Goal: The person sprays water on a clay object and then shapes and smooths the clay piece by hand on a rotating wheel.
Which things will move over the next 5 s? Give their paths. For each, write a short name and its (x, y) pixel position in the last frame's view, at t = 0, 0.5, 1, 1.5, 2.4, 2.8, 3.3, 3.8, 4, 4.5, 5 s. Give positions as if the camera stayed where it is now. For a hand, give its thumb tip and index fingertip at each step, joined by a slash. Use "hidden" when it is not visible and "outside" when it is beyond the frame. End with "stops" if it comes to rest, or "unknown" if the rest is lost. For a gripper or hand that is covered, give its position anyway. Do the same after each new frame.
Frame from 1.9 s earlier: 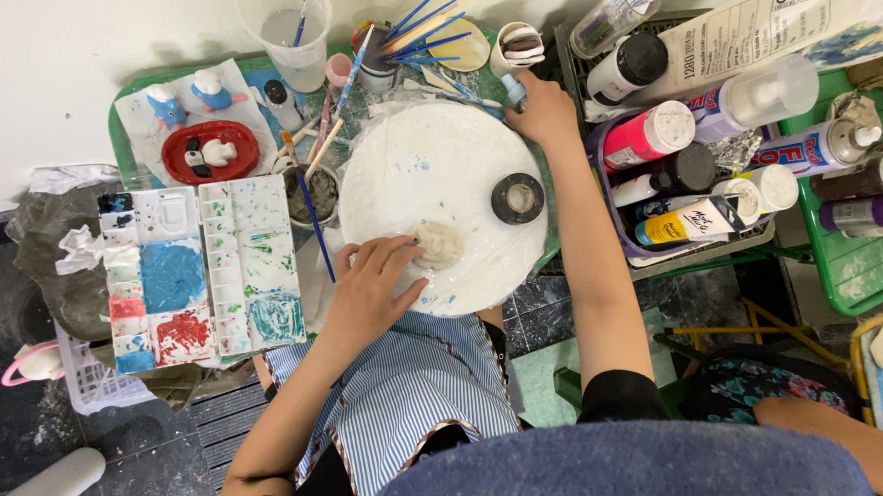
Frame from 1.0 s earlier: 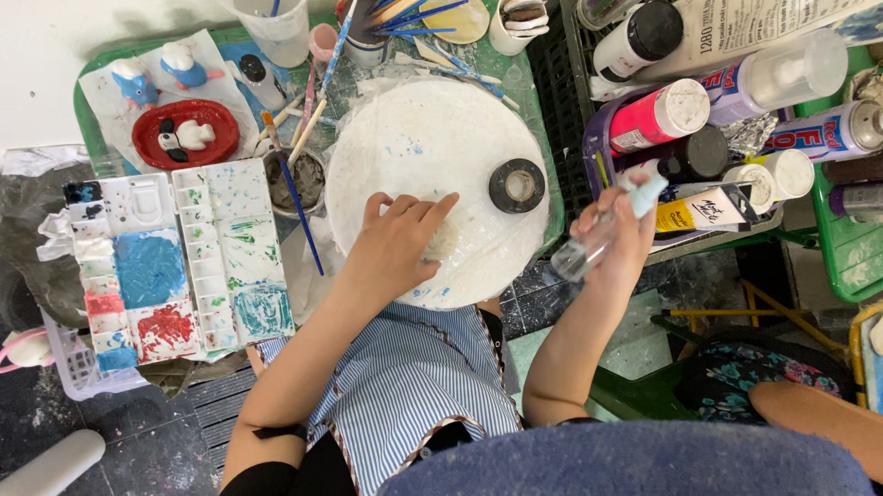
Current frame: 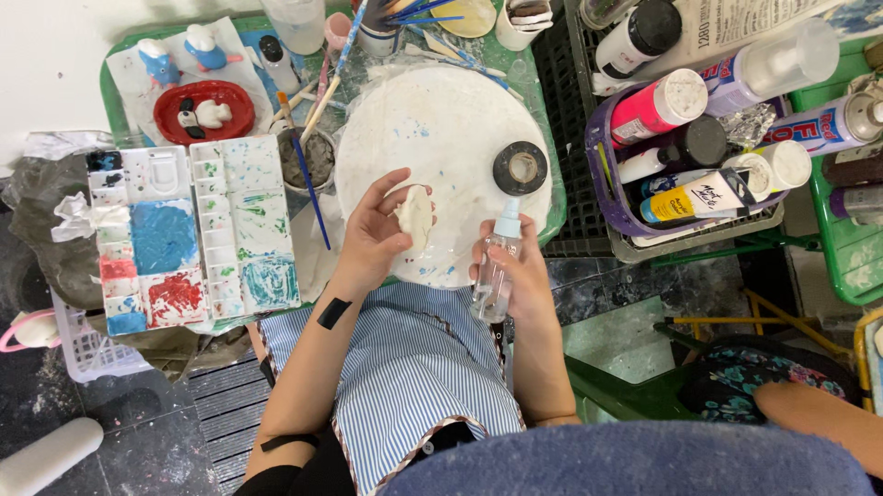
clear spray bottle with light blue nozzle: (497, 267) (475, 270) (471, 275) (488, 262) (536, 243) (510, 252) (470, 244) (466, 236) (460, 233) (450, 213) (454, 217)
off-white flat clay piece: (415, 218) (418, 224) (423, 227) (393, 214) (395, 222) (404, 224) (400, 222) (402, 225) stops
left hand: (415, 241)/(408, 173) (431, 259)/(405, 186) (436, 262)/(422, 200) (381, 230)/(393, 181) (355, 216)/(417, 192) (368, 223)/(418, 191) (360, 216)/(416, 188) (364, 220)/(416, 189) (363, 219)/(414, 191) (368, 217)/(416, 191) (367, 229)/(416, 195)
right hand: (490, 250)/(506, 216) (455, 263)/(473, 227) (449, 277)/(470, 240) (474, 252)/(496, 214) (556, 220)/(541, 208) (519, 225)/(534, 198) (456, 247)/(445, 226) (450, 235)/(438, 219) (444, 229)/(433, 218) (437, 213)/(425, 195) (440, 218)/(431, 199)

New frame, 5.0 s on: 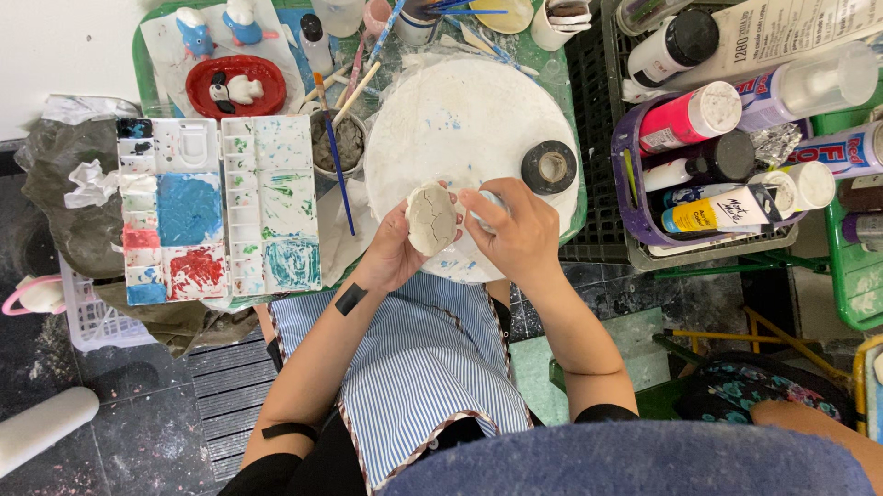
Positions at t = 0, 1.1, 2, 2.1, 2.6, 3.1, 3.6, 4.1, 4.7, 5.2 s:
clear spray bottle with light blue nozzle: (486, 211) (502, 228) (479, 223) (478, 222) (477, 232) (461, 215) (465, 198) (450, 274) (461, 267) (455, 272)
left hand: (395, 216)/(443, 186) (392, 208)/(440, 183) (401, 226)/(439, 186) (401, 225)/(439, 187) (396, 219)/(441, 184) (387, 208)/(436, 184) (378, 203)/(437, 186) (387, 216)/(433, 178) (397, 224)/(430, 180) (409, 227)/(432, 181)
right hand: (469, 211)/(466, 191) (479, 216)/(494, 191) (459, 224)/(452, 207) (459, 225)/(450, 207) (457, 238)/(447, 223) (449, 220)/(424, 207) (443, 208)/(432, 184) (429, 292)/(432, 218) (434, 283)/(441, 210) (431, 288)/(437, 216)

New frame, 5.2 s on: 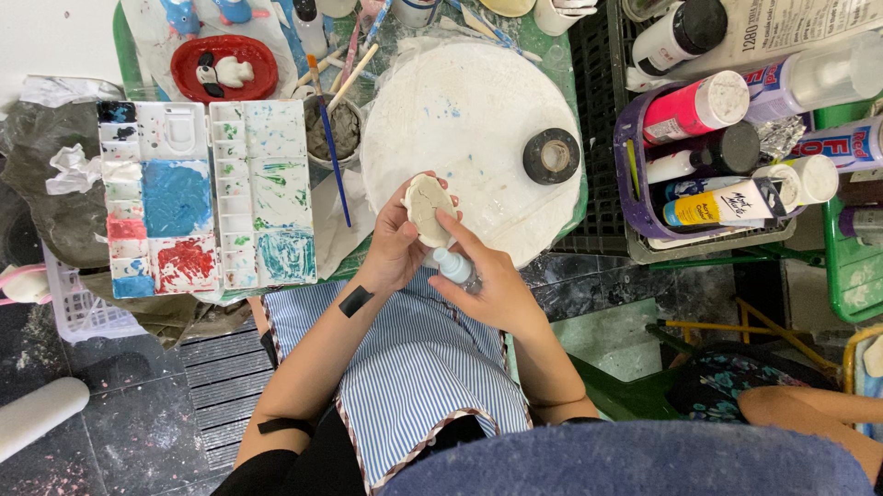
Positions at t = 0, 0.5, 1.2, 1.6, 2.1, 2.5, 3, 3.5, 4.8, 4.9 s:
clear spray bottle with light blue nozzle: (457, 270) (462, 270) (474, 266) (475, 270) (473, 275) (475, 276) (482, 279) (529, 248) (521, 208) (521, 208)
off-white flat clay piece: (429, 211) (433, 213) (437, 216) (441, 216) (443, 220) (449, 226) (453, 228) (455, 234) (444, 239) (444, 240)
left hand: (410, 223)/(433, 175) (416, 227)/(437, 177) (424, 237)/(439, 181) (427, 236)/(442, 181) (432, 245)/(444, 185) (441, 256)/(451, 195) (452, 262)/(456, 199) (471, 264)/(452, 200) (460, 253)/(436, 227) (459, 254)/(436, 227)
right hand: (432, 286)/(439, 212) (437, 288)/(441, 213) (449, 284)/(453, 212) (447, 288)/(452, 215) (447, 299)/(451, 220) (446, 302)/(454, 218) (451, 303)/(461, 222) (518, 241)/(542, 189) (453, 253)/(466, 241) (454, 252)/(466, 240)

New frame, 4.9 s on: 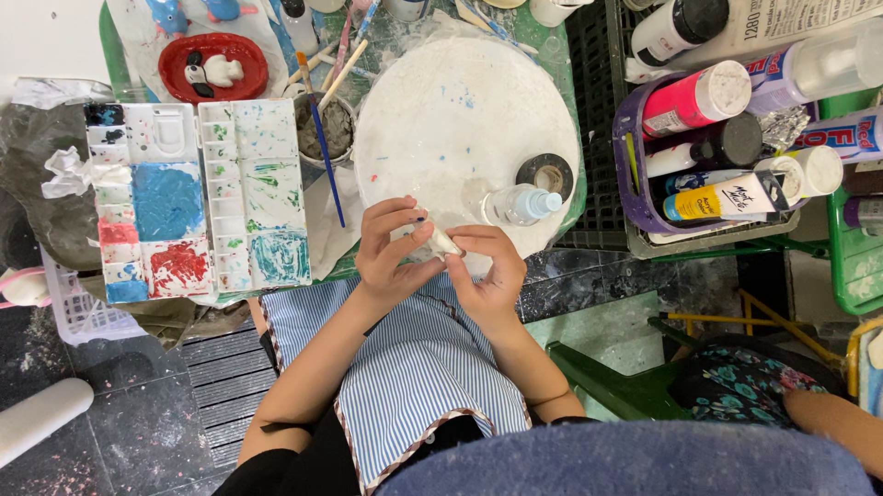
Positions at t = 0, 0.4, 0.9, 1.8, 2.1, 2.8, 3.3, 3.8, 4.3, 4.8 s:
clear spray bottle with light blue nozzle: (516, 207) (516, 207) (516, 207) (516, 207) (516, 207) (516, 207) (503, 230) (499, 226) (493, 227) (492, 233)
off-white flat clay piece: (439, 240) (438, 240) (436, 239) (431, 235) (430, 236) (427, 228) (431, 222) stops
left hand: (454, 254)/(430, 228) (457, 255)/(431, 230) (455, 255)/(427, 228) (448, 267)/(426, 208) (448, 264)/(426, 210) (449, 257)/(420, 198) (446, 247)/(430, 195) stops
right hand: (449, 252)/(461, 240) (448, 253)/(460, 242) (447, 253)/(459, 245) (450, 260)/(456, 242) (447, 258)/(454, 241) (483, 205)/(551, 165) (489, 243)/(470, 214) (487, 237)/(469, 211) (477, 236)/(465, 210) (479, 242)/(468, 218)

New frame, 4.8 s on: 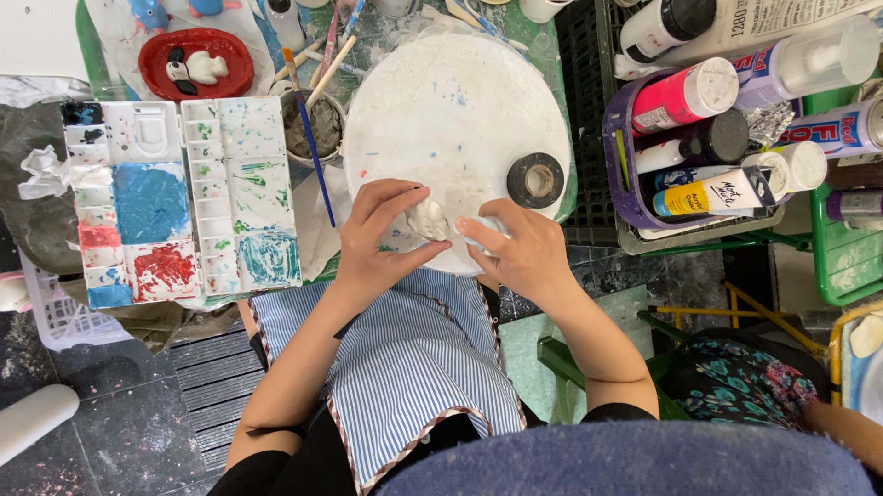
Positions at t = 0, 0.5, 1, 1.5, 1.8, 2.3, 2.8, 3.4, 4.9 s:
clear spray bottle with light blue nozzle: (484, 233) (488, 225) (484, 226) (493, 223) (504, 201) (495, 212) stops
off-white flat clay piece: (428, 219) (426, 217) (427, 217) (425, 218) (418, 223) (408, 223) (410, 233) (412, 239) (393, 229)
left hand: (445, 245)/(423, 191) (444, 244)/(422, 190) (444, 243)/(422, 191) (445, 244)/(421, 188) (438, 256)/(416, 191) (435, 248)/(398, 197) (430, 248)/(399, 216) (430, 257)/(398, 225) (370, 250)/(392, 186)
right hand: (472, 241)/(461, 218) (473, 234)/(453, 208) (468, 239)/(447, 209) (476, 230)/(475, 205) (480, 201)/(548, 175) (467, 267)/(491, 263) (424, 247)/(434, 235) (420, 255)/(429, 240) (403, 264)/(422, 239)

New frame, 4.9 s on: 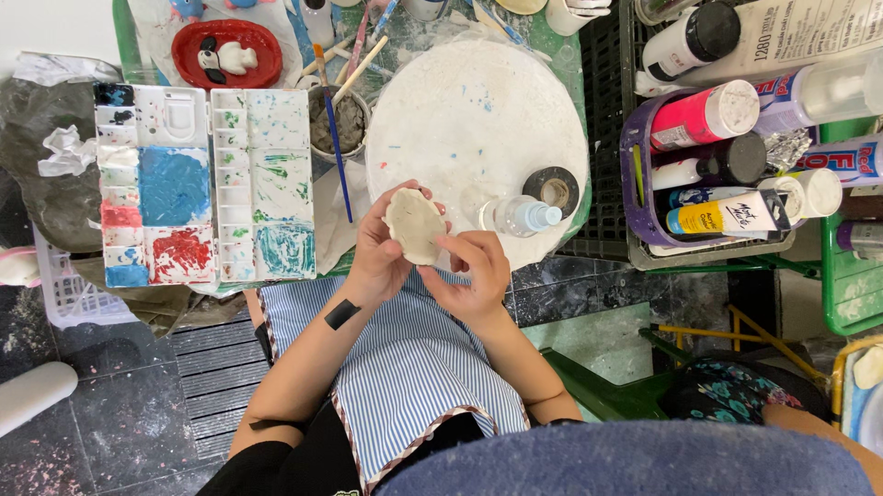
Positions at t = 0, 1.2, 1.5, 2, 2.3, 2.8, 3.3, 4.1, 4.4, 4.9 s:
off-white flat clay piece: (415, 226) (415, 227) (422, 229) (410, 202) (418, 201) (424, 177) (418, 122) (452, 149) (452, 164) (436, 178)
black tape roll: (552, 192) (552, 192) (552, 192) (552, 192) (552, 192) (559, 189) (505, 147) (543, 139) (545, 153) (545, 153)
left hand: (393, 245)/(416, 184) (380, 233)/(427, 187) (394, 244)/(429, 189) (428, 232)/(393, 173) (436, 228)/(406, 167) (445, 203)/(412, 146) (386, 115)/(412, 101) (471, 181)/(436, 121) (471, 195)/(438, 137) (453, 208)/(419, 149)
right hand: (421, 261)/(444, 238) (417, 265)/(440, 242) (425, 265)/(441, 246) (503, 272)/(554, 275) (548, 215)/(602, 194) (524, 211)/(588, 172) (488, 189)/(520, 118) (534, 174)/(574, 126) (532, 241)/(565, 189) (470, 233)/(505, 184)

